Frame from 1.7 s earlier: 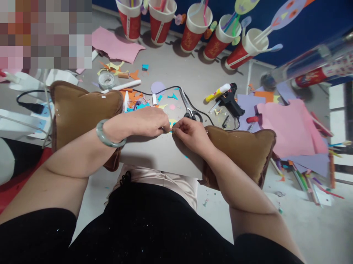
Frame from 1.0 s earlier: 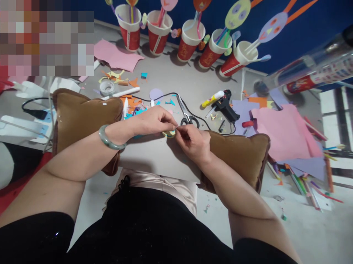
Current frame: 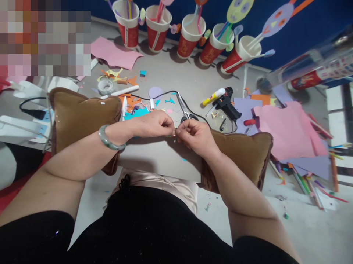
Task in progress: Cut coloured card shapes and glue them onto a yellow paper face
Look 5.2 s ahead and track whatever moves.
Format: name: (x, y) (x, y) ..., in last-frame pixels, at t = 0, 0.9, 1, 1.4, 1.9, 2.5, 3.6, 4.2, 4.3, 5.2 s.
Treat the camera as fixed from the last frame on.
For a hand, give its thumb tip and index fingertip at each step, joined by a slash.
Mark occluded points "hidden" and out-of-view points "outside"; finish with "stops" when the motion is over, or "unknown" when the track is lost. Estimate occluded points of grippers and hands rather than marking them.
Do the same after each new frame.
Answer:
black-handled scissors: (186, 114) (186, 114) (186, 114) (186, 114) (186, 114) (186, 114) (186, 116) (187, 115) (187, 117) (207, 113)
tiny pink card piece: (175, 132) (179, 126) (179, 126) (178, 126) (179, 125) (180, 125) (176, 118) (176, 116) (176, 115) (181, 125)
left hand: (171, 134)/(167, 138) (177, 128)/(175, 130) (177, 127)/(175, 129) (176, 127)/(175, 129) (174, 120)/(176, 125) (178, 129)/(177, 127) (176, 120)/(175, 119) (176, 118)/(174, 118) (177, 116)/(175, 118) (179, 127)/(178, 127)
right hand: (174, 132)/(178, 133) (179, 121)/(184, 127) (179, 122)/(184, 127) (179, 126)/(182, 128) (181, 124)/(184, 127) (179, 124)/(184, 127) (191, 125)/(193, 120) (193, 125)/(193, 122) (193, 126)/(192, 122) (182, 129)/(192, 122)

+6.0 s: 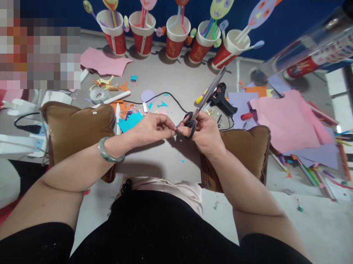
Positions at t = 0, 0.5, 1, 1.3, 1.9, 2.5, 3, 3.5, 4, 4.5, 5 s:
black-handled scissors: (197, 111) (198, 109) (191, 124) (189, 126) (190, 128) (190, 128) (190, 128) (190, 127) (192, 125) (213, 109) (207, 109)
tiny pink card piece: (176, 129) (175, 126) (170, 118) (170, 120) (170, 120) (171, 120) (171, 121) (172, 121) (172, 121) (175, 124) (178, 127)
left hand: (174, 133)/(174, 131) (174, 129)/(171, 129) (171, 120)/(167, 120) (171, 122)/(169, 121) (170, 123)/(169, 122) (172, 124)/(168, 123) (172, 124)/(169, 123) (173, 124)/(168, 123) (175, 124)/(169, 124) (176, 122)/(171, 127) (179, 128)/(173, 132)
right hand: (174, 129)/(187, 122) (178, 127)/(190, 120) (188, 141)/(201, 132) (187, 142)/(203, 134) (187, 139)/(206, 136) (189, 138)/(206, 136) (187, 137)/(207, 136) (189, 136)/(207, 135) (188, 134)/(209, 134) (187, 126)/(198, 120) (179, 129)/(190, 123)

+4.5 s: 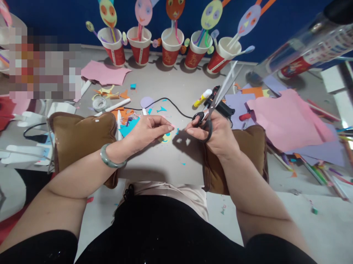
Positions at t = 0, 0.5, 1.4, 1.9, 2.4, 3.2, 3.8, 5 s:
black-handled scissors: (208, 113) (202, 113) (199, 114) (192, 125) (188, 132) stops
left hand: (175, 126)/(170, 131) (178, 132)/(172, 136) (178, 136)/(174, 137) (175, 128)/(170, 131) stops
right hand: (185, 129)/(195, 123) (178, 133)/(189, 127) (177, 134)/(187, 127) (183, 146)/(195, 133) (186, 147)/(202, 137) (186, 143)/(201, 138) (186, 143)/(202, 138) (188, 141)/(203, 137)

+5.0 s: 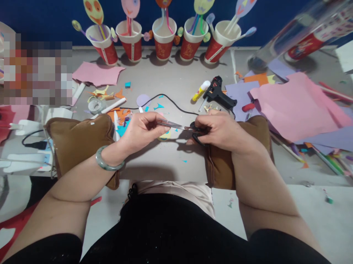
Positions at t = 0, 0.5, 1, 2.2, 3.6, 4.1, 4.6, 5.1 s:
black-handled scissors: (186, 128) (187, 128) (188, 127) (183, 121) (178, 119) stops
yellow glue pen with white tip: (200, 91) (200, 91) (200, 91) (200, 91) (194, 91) (158, 124) (157, 131) (157, 131)
tiny pink card piece: (168, 126) (168, 126) (169, 126) (165, 119) hidden hidden (150, 139) (150, 139)
left hand: (171, 128)/(169, 129) (176, 129)/(168, 128) (177, 128)/(168, 128) (167, 119)/(161, 122) (166, 157)/(167, 153) (170, 156)/(167, 154) (172, 158)/(169, 155) (173, 158)/(172, 153)
right hand: (188, 137)/(203, 133) (188, 135)/(202, 132) (187, 132)/(201, 132) (190, 126)/(192, 119) (194, 94)/(201, 92) (176, 125)/(177, 121) (170, 135)/(167, 130) (168, 135)/(165, 131)

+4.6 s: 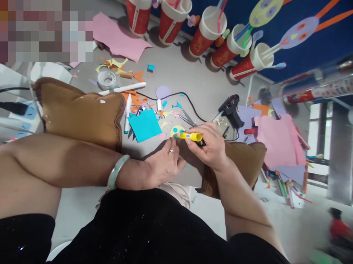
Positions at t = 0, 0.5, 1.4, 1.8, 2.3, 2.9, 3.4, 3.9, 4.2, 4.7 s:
yellow glue pen with white tip: (190, 136) (187, 136) (186, 138) (195, 135) (187, 140) (243, 107) (219, 97) (221, 100) stops
tiny pink card piece: (162, 136) (162, 136) (162, 136) (162, 136) (162, 136) hidden hidden (185, 122) (187, 124) (185, 126)
left hand: (176, 160)/(173, 156) (178, 161)/(177, 155) (178, 160)/(176, 154) (178, 159)/(175, 155) (177, 159)/(175, 154) (169, 154)/(172, 151) (180, 153)/(176, 155) (187, 125)/(185, 126) (187, 125)/(184, 128) (184, 129)/(181, 131)
right hand: (186, 139)/(185, 134) (183, 139)/(182, 134) (182, 141)/(179, 136) (190, 138)/(190, 132) (184, 142)/(181, 139) (231, 109)/(224, 106) (209, 102)/(214, 98) (218, 106)/(240, 81) (194, 129)/(194, 126) (186, 131)/(189, 131)

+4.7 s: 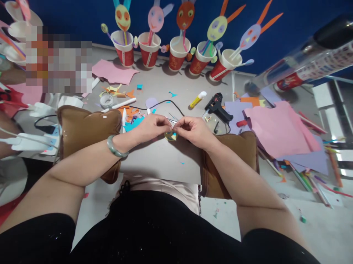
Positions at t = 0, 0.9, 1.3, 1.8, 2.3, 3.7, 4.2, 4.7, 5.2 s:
left hand: (171, 129)/(169, 131) (163, 135)/(161, 138) (160, 138)/(160, 141) (159, 138)/(161, 140) (160, 137)/(163, 139) (160, 139)/(164, 140) stops
right hand: (170, 129)/(175, 130) (173, 135)/(175, 138) (172, 137)/(175, 140) (174, 136)/(176, 140) (173, 137)/(176, 140) (177, 136)/(176, 138) (179, 140)/(174, 141) (182, 142)/(179, 145) (180, 139)/(180, 142)

